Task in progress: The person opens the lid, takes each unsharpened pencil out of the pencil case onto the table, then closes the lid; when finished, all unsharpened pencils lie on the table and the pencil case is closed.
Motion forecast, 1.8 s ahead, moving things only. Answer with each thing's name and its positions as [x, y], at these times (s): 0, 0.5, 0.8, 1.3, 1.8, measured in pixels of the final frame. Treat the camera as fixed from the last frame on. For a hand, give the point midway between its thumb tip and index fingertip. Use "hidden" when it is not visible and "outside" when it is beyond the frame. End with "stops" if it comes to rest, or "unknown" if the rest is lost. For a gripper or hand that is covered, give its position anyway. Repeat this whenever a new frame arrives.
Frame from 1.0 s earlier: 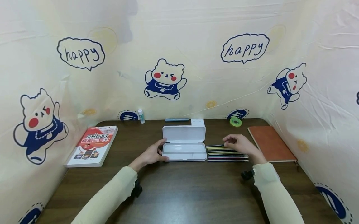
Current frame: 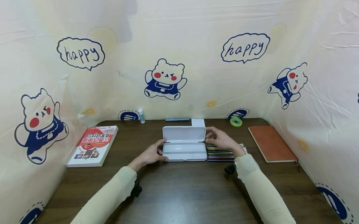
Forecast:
right hand: [200, 135] [201, 135] [201, 137] [198, 147] [196, 148]

